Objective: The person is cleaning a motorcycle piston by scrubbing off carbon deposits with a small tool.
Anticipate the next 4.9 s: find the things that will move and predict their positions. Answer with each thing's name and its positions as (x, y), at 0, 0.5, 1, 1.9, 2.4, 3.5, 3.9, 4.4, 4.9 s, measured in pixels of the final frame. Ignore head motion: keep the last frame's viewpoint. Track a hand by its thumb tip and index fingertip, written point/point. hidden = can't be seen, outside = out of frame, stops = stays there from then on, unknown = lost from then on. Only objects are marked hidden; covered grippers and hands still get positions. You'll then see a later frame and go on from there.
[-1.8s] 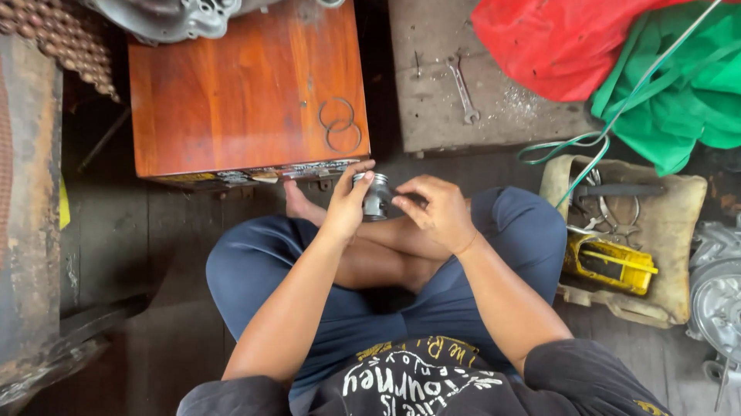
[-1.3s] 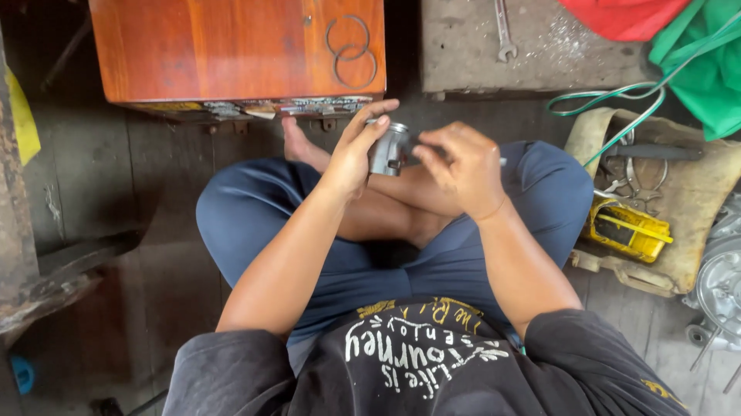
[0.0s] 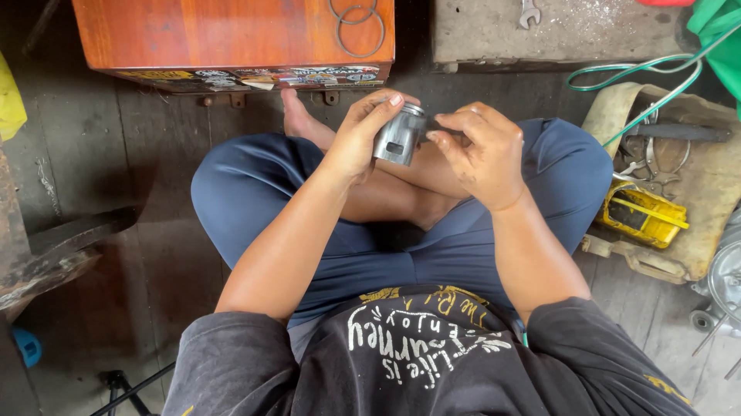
small dark-bristled scrubbing brush: (438, 129) (428, 151) (424, 161) (433, 141) (430, 144) (424, 165) (425, 151) (418, 152) (435, 130)
left hand: (402, 101)/(420, 106) (397, 99)/(411, 105) (397, 103)/(413, 103) (404, 105)/(421, 95) (401, 104)/(415, 97) (401, 108)/(412, 99) (404, 108)/(411, 95) (402, 108)/(404, 81) (398, 111)/(410, 85)
right hand: (435, 130)/(434, 121) (422, 155)/(425, 146) (419, 166)/(422, 159) (428, 150)/(432, 138) (427, 158)/(434, 142) (429, 177)/(429, 159) (429, 163)/(431, 147) (424, 164)/(425, 148) (431, 137)/(437, 123)

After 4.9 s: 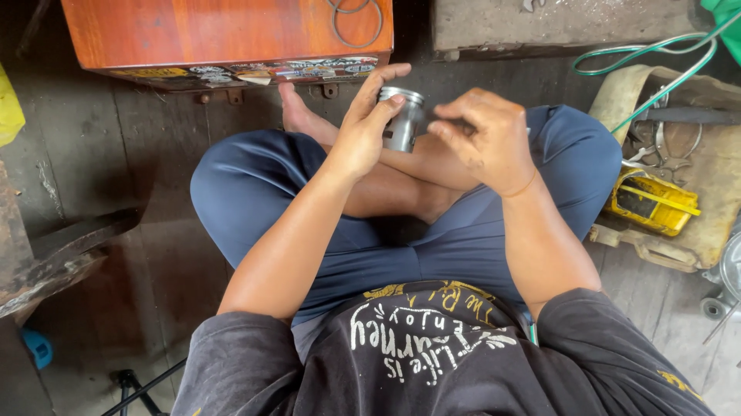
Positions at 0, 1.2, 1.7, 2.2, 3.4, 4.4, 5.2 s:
small dark-bristled scrubbing brush: (435, 119) (420, 150) (426, 127) (426, 127) (419, 140) (427, 117) (426, 114)
right hand: (432, 126)/(438, 112) (419, 153)/(421, 146) (428, 134)/(432, 123) (428, 137)/(429, 125) (421, 145)/(422, 136) (430, 124)/(432, 117) (427, 121)/(427, 112)

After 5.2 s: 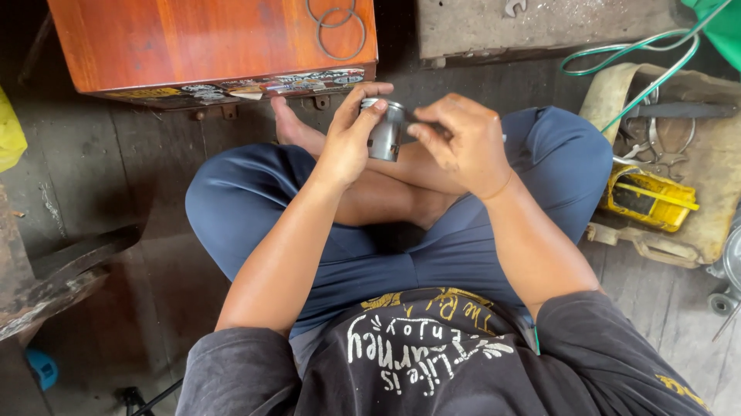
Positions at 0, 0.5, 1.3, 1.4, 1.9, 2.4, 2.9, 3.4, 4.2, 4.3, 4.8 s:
silver motorcycle piston: (384, 129) (384, 127) (383, 128) (383, 129) (384, 128) (385, 130) (385, 130) (384, 124) (363, 117) (356, 115) (354, 115)
small dark-bristled scrubbing brush: (415, 120) (416, 114) (411, 122) (400, 145) (417, 122) (415, 120) (414, 114) (400, 152) (406, 142) (398, 154) (392, 158)
left hand: (383, 105)/(396, 90) (383, 103)/(397, 87) (379, 104)/(388, 91) (378, 107)/(390, 93) (377, 100)/(389, 89) (380, 104)/(391, 90) (382, 103)/(394, 90) (380, 100)/(389, 81) (375, 108)/(352, 62) (368, 109)/(342, 63) (370, 117)/(335, 68)
right hand: (415, 128)/(416, 118) (419, 120)/(419, 112) (409, 134)/(417, 118) (406, 154)/(405, 142) (417, 132)/(421, 117) (415, 131)/(421, 116) (414, 125)/(421, 110) (409, 162)/(405, 147) (404, 146)/(409, 133) (399, 156)/(400, 143) (398, 157)/(403, 150)

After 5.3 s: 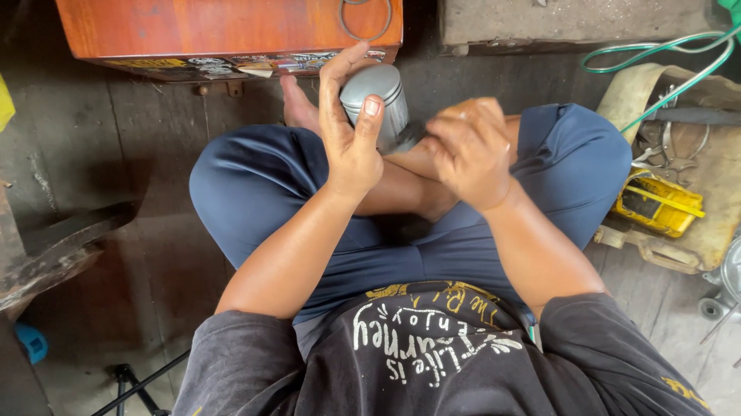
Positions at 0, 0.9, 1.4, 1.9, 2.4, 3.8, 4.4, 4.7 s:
small dark-bristled scrubbing brush: (417, 134) (413, 141) (416, 134) (425, 121) (422, 123) (420, 128) (419, 129) (423, 125)
left hand: (379, 101)/(363, 49) (373, 92)/(362, 48) (377, 90)/(361, 48) (371, 88)/(354, 46) (371, 84)/(354, 42) (371, 84)/(360, 43) (362, 79)/(366, 46) (369, 89)/(369, 50)
right hand: (418, 135)/(429, 125) (418, 139)/(426, 136) (422, 130)/(431, 123) (430, 118)/(437, 114) (425, 121)/(435, 115) (420, 135)/(427, 117) (410, 135)/(424, 124) (420, 135)/(425, 121)

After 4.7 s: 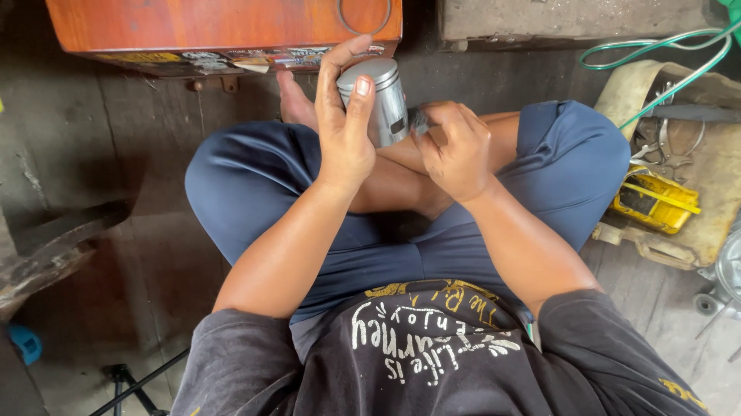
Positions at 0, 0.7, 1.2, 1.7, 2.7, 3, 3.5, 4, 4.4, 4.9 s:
small dark-bristled scrubbing brush: (420, 120) (402, 148) (404, 135) (413, 111) (417, 110) (414, 111) (411, 115) (408, 126) (404, 129) (403, 139)
left hand: (366, 84)/(366, 43) (387, 94)/(374, 46) (387, 86)/(367, 40) (380, 76)/(354, 37) (380, 76)/(359, 38) (383, 77)/(360, 40) (397, 95)/(352, 40) (388, 96)/(351, 47) stops
right hand: (417, 130)/(423, 116) (409, 143)/(416, 143) (411, 134)/(416, 128) (417, 113)/(426, 106) (422, 120)/(430, 107) (419, 120)/(427, 108) (420, 123)/(424, 110) (414, 129)/(421, 122) (407, 128)/(415, 123) (408, 139)/(414, 135)

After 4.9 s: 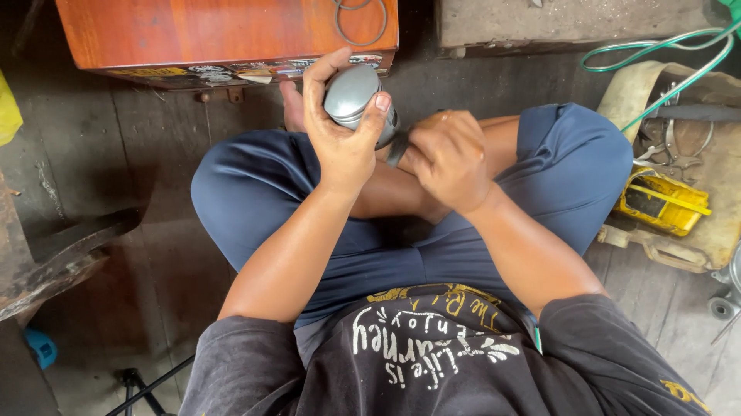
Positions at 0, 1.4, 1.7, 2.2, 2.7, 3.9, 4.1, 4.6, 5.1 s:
silver motorcycle piston: (359, 103) (368, 109) (369, 114) (365, 109) stops
small dark-bristled scrubbing brush: (401, 146) (412, 136) (415, 130) (411, 127) (412, 124) (400, 148) (406, 129) stops
left hand: (383, 99)/(346, 56) (378, 97)/(357, 51) (372, 101)/(361, 54) (378, 96)/(358, 56) stops
right hand: (406, 145)/(411, 141) (419, 131)/(419, 126) (423, 130)/(420, 119) (418, 130)/(423, 120) (422, 129)/(428, 117) (401, 150)/(412, 139) (414, 133)/(421, 120) stops

